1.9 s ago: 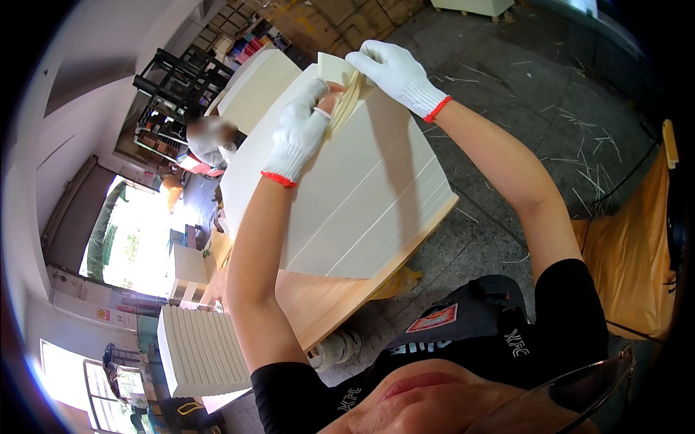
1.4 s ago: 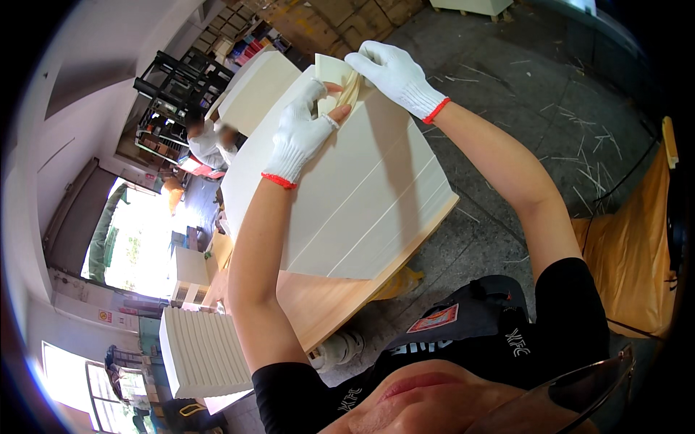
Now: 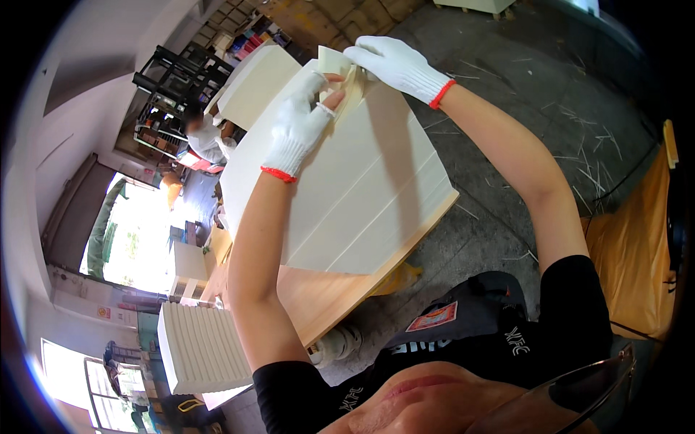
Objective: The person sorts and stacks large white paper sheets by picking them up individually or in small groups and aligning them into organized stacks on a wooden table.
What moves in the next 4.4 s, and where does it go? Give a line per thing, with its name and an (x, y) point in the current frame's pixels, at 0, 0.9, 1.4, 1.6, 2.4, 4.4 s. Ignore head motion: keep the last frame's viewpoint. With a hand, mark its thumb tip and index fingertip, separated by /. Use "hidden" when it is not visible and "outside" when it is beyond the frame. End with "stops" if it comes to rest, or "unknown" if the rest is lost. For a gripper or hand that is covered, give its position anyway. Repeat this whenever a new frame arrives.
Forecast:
right hand: (348, 54)/(363, 63) (352, 51)/(377, 68) (349, 54)/(371, 68) (350, 54)/(372, 67) (350, 55)/(372, 68) (352, 54)/(363, 64)

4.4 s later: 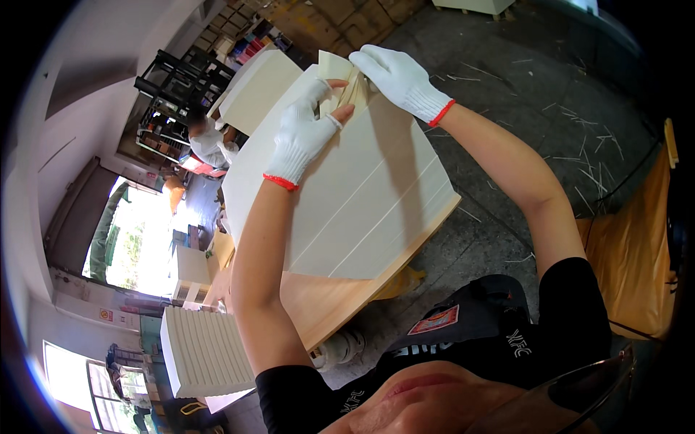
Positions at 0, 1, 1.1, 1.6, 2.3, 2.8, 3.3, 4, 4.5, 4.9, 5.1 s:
left hand: (349, 107)/(340, 87) (344, 108)/(339, 89) (346, 109)/(339, 89) (343, 105)/(340, 89) (343, 104)/(340, 77) (339, 105)/(340, 87) (337, 101)/(338, 81) (338, 103)/(338, 82) (347, 112)/(343, 87) (327, 104)/(332, 75) (328, 103)/(338, 87)
right hand: (353, 57)/(365, 67) (352, 59)/(372, 73) (352, 59)/(370, 71) (351, 60)/(371, 71) (347, 60)/(371, 75) (352, 58)/(371, 70) (350, 60)/(370, 72) (351, 60)/(373, 74) (351, 61)/(372, 73) (366, 83)/(387, 74) (348, 68)/(362, 71)

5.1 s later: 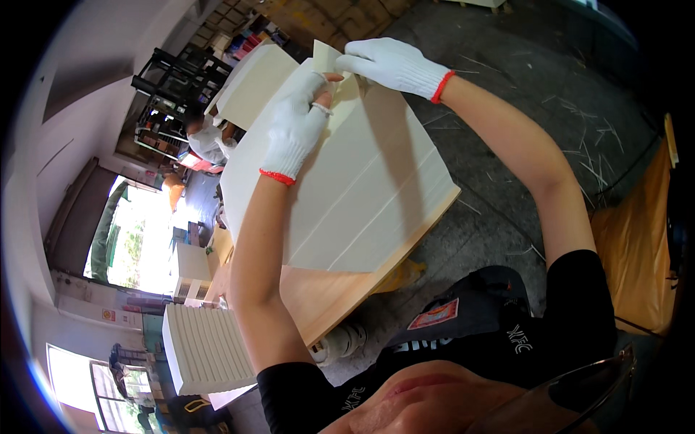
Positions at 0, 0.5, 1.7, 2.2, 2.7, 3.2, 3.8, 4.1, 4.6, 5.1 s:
batch of large white paper sheets: (274, 128) (277, 129) (279, 128) (280, 127) (278, 127) (278, 126) (278, 125) (286, 126) (194, 199) (195, 261)
left hand: (325, 97)/(334, 80) (347, 104)/(337, 82) (342, 100)/(338, 83) (338, 97)/(344, 81) (332, 95)/(344, 84) (350, 106)/(343, 84) (333, 103)/(328, 64) (322, 131)/(307, 98) (129, 162)/(136, 155) (174, 301)/(171, 286)
right hand: (344, 61)/(359, 64) (351, 54)/(372, 66) (351, 54)/(375, 66) (354, 53)/(375, 65) (353, 61)/(366, 62) (357, 55)/(377, 65) (361, 139)/(352, 105) (359, 144)/(337, 108) (358, 149)/(335, 114) (371, 126)/(343, 100)

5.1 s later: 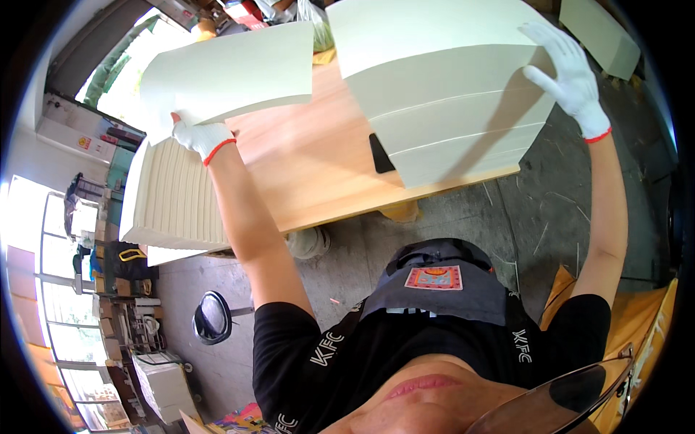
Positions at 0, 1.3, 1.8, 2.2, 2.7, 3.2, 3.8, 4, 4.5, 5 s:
batch of large white paper sheets: (228, 74) (321, 185) (317, 180) stops
batch of large white paper sheets: (429, 20) (429, 20) (429, 20) (429, 20) (429, 20) (444, 1) (430, 3) stops
left hand: (172, 113)/(178, 95) (295, 200)/(287, 201) (300, 199)/(282, 190) (302, 195)/(284, 186) (300, 56)/(291, 26) (499, 15)/(501, 11) (523, 18)/(526, 7) (532, 33)/(529, 11) (532, 23)/(534, 9) (524, 20)/(529, 9)
right hand: (534, 66)/(530, 29) (341, 199)/(352, 180) (353, 223)/(341, 198) (353, 221)/(343, 195) (449, 148)/(441, 131) (547, 19)/(568, 30) (562, 9)/(552, 22) (564, 12)/(553, 25) stops

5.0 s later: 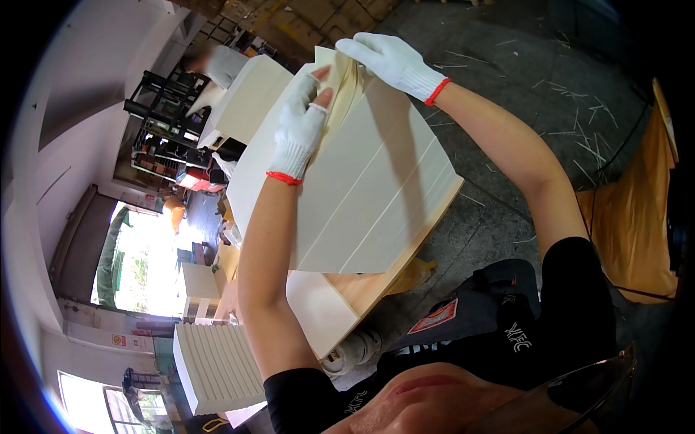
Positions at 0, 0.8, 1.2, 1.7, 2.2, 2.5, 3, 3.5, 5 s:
left hand: (330, 95)/(328, 75) (332, 86)/(330, 75) (343, 94)/(335, 84) (342, 97)/(336, 86) (349, 98)/(337, 85) (343, 95)/(334, 81) (345, 99)/(335, 88) (335, 91)/(331, 78) (337, 94)/(337, 81)

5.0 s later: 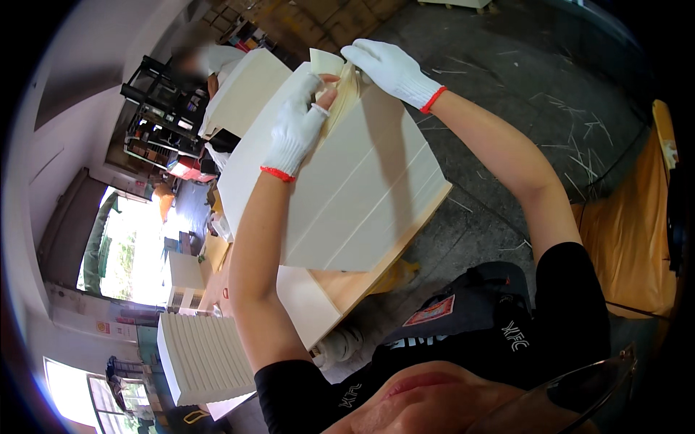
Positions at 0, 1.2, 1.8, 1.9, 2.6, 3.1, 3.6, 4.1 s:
right hand: (345, 52)/(356, 64) (345, 53)/(359, 63) (344, 55)/(359, 63) (345, 56)/(360, 64) (346, 55)/(364, 69) (344, 55)/(356, 63) (345, 71)/(359, 66) (351, 61)/(357, 63)

